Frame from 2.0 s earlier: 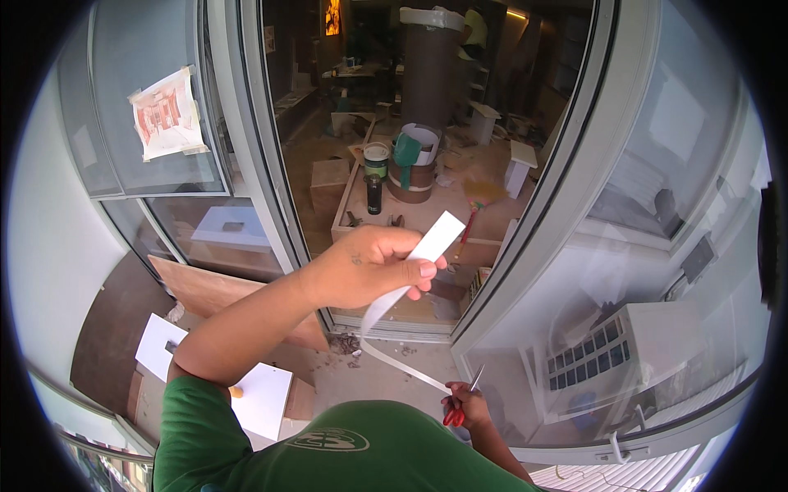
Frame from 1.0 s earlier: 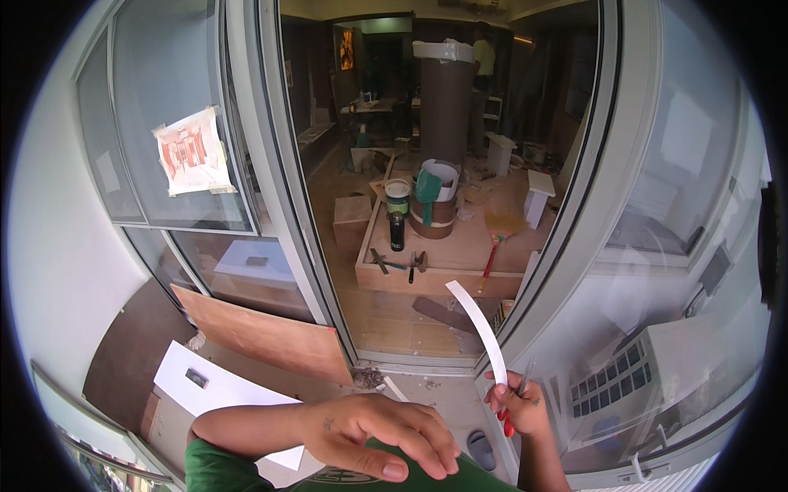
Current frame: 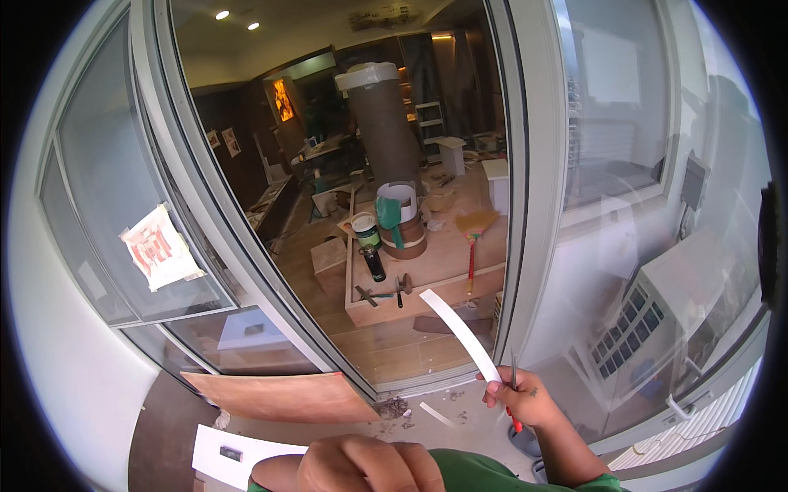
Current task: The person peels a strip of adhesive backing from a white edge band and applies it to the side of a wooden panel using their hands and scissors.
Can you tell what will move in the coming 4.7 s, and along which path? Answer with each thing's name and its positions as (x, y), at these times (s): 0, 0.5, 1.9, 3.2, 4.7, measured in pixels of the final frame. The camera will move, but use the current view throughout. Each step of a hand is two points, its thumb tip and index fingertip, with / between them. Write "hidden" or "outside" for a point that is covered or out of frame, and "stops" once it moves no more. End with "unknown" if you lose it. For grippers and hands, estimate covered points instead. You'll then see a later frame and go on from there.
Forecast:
white edge band strip: (484, 363) (497, 362) (478, 379) (401, 395) (292, 422)
red-handled scissors: (515, 400) (523, 398) (511, 395) (432, 412) (345, 417)
left hand: outside outside (358, 491)/outside outside (280, 427)/(282, 411)
right hand: (491, 385)/(482, 381) (495, 385)/(485, 382) (489, 393)/(481, 394) (408, 409)/(406, 410) (320, 418)/(318, 418)

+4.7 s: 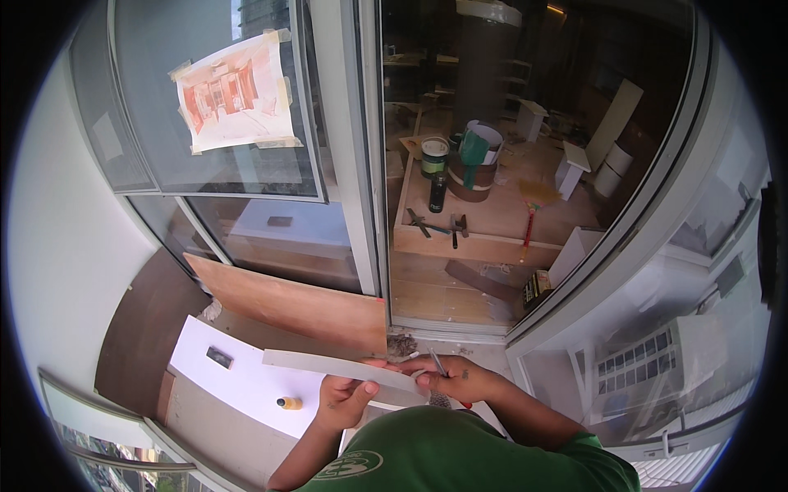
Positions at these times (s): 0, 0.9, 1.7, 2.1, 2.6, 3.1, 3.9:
white edge band strip: (382, 378) (364, 458) outside outside outside outside outside
red-handled scissors: (448, 378) (476, 346) (470, 369) (466, 380) (444, 380) (411, 358) (392, 412)
left hand: (372, 386)/(379, 364) (354, 490)/(326, 470) outside outside outside outside outside
right hand: (418, 375)/(405, 372) (455, 357)/(460, 355) (471, 382)/(475, 379) (448, 387)/(449, 386) (423, 388)/(425, 386) (388, 365)/(391, 366) (369, 411)/(373, 412)

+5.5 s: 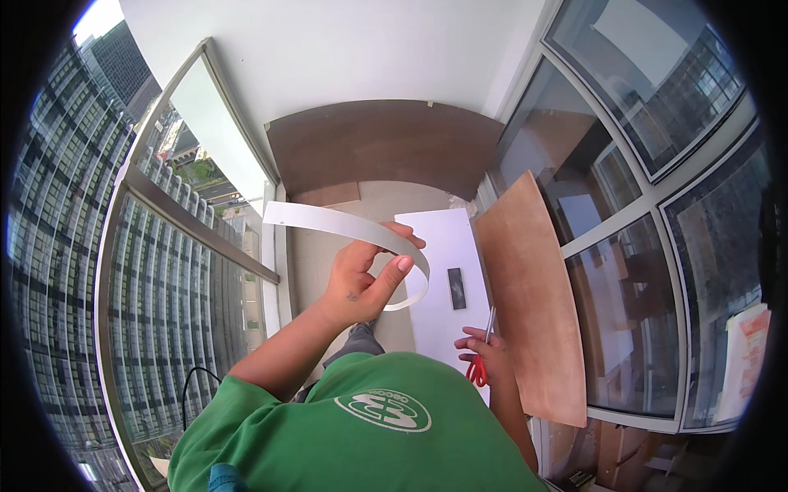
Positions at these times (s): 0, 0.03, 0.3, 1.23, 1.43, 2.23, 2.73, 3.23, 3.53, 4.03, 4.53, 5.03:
white edge band strip: (400, 245) (407, 234) (454, 214) (502, 269) (503, 275) (526, 300) (539, 306) (559, 294) (579, 286) (532, 230) (525, 268) (527, 265)
red-handled scissors: (481, 357) (481, 348) (473, 288) (499, 341) (499, 346) (511, 362) (527, 363) (539, 362) (576, 362) (547, 279) (519, 365) (513, 362)
left hand: (404, 260)/(409, 233) (411, 248)/(417, 223) (448, 205)/(461, 188) (476, 155)/(504, 161) (476, 154)/(506, 170) (506, 174)/(525, 167) (508, 194)/(490, 133) (507, 203)/(520, 173) (499, 169)/(509, 160) (456, 143)/(461, 143) (461, 117)/(471, 119) (465, 139)/(467, 142)
right hand: (470, 340)/(465, 328) (468, 329)/(464, 316) (459, 270)/(464, 254) (495, 311)/(504, 305) (497, 315)/(504, 310) (512, 331)/(520, 324) (522, 339)/(533, 325) (540, 336)/(552, 324) (569, 335)/(589, 321) (548, 293)/(558, 269) (526, 363)/(537, 358) (531, 353)/(534, 357)

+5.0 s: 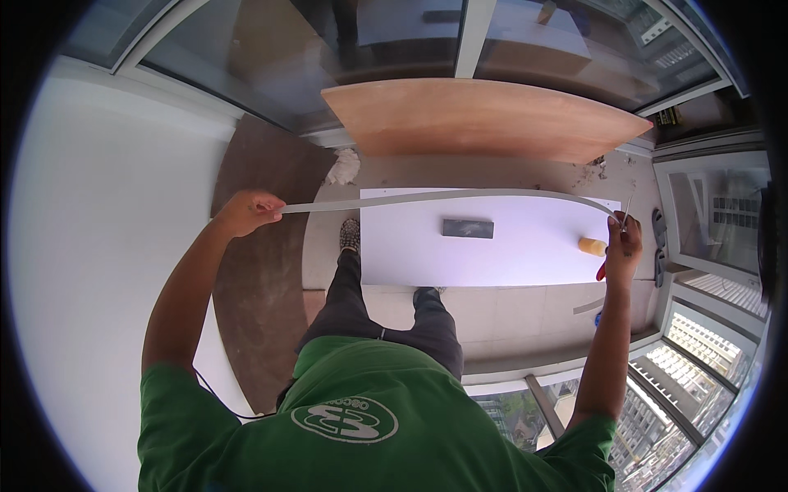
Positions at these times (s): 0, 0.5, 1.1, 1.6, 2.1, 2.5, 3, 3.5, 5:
white edge band strip: (517, 192) (463, 162) (470, 178) (444, 172) (384, 193) (384, 194) (380, 193) (379, 194) (413, 214)
red-handled scissors: (612, 250) (548, 248) (538, 264) (500, 210) (399, 186) (399, 186) (398, 185) (395, 187) (389, 187)
left hand: (277, 217)/(280, 208) (350, 186)/(352, 186) (370, 194)/(371, 193) (370, 196)/(372, 194) (372, 197)/(375, 194) (374, 197)/(376, 194) (369, 191)/(372, 196) (367, 195)/(373, 198) (368, 198)/(372, 195)
right hand: (612, 221)/(615, 215) (545, 218)/(552, 225) (545, 231)/(550, 243) (493, 191)/(498, 194) (387, 191)/(389, 190) (387, 192)/(389, 193) (386, 192)/(386, 193) (384, 193)/(384, 194) (376, 193)/(380, 192)

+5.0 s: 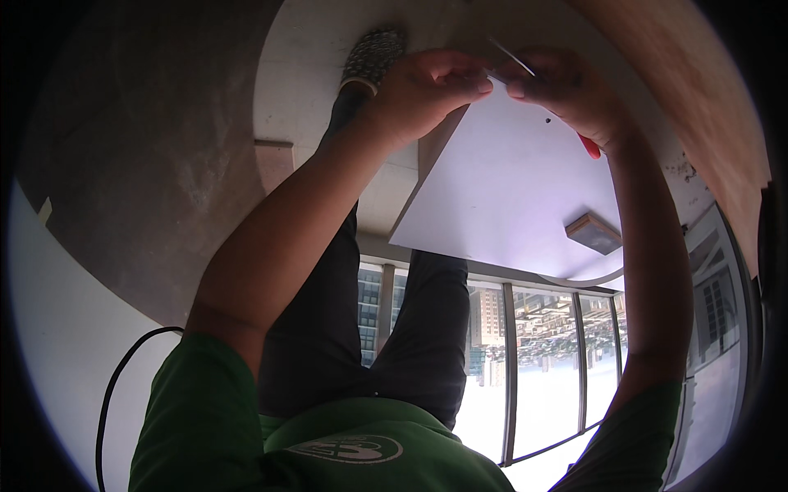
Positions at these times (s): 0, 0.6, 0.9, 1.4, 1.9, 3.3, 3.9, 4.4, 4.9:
left hand: (484, 87)/(487, 71) (492, 89)/(490, 71) (493, 88)/(488, 72) (492, 87)/(488, 68) (487, 80)/(488, 65) (477, 74)/(485, 65) (476, 81)/(487, 72) (472, 65)/(486, 62) (484, 66)/(491, 66)
right hand: (514, 90)/(507, 72) (514, 87)/(504, 71) (511, 85)/(500, 68) (512, 89)/(498, 70) (512, 89)/(502, 72) (521, 93)/(516, 87) (516, 91)/(508, 82) (520, 87)/(515, 79) (525, 91)/(517, 80)

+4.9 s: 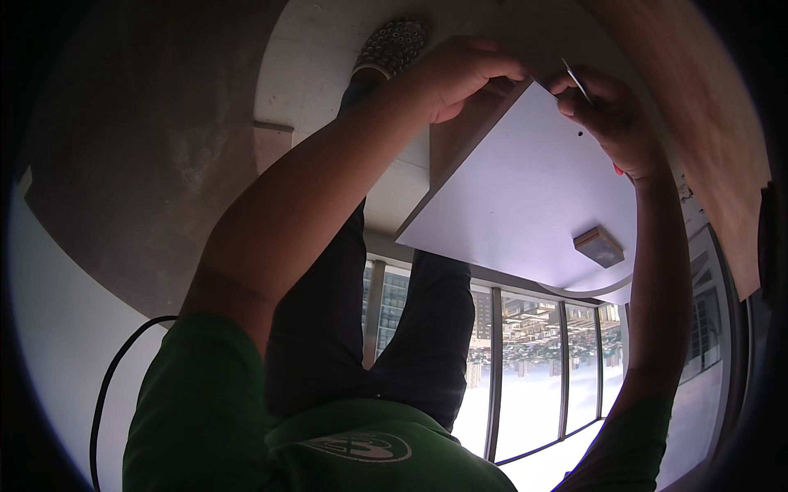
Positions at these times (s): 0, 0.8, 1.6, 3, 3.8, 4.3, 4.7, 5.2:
white edge band strip: (600, 292) (604, 145) (630, 170) stops
red-handled scissors: (593, 111) (630, 170) (651, 183) (646, 188) (647, 187) (649, 188) (660, 233) (661, 232)
left hand: (526, 72)/(529, 72) (526, 94)/(520, 69) (534, 82)/(529, 68) (527, 82)/(526, 67) (554, 94)/(548, 93) (590, 123)/(580, 115) (603, 140)/(594, 134) (619, 158)/(610, 148)
right hand: (562, 103)/(554, 91) (614, 164)/(614, 142) (635, 190)/(639, 179) (629, 171)/(630, 168) (629, 172)/(629, 169) (631, 180)/(634, 177) stops

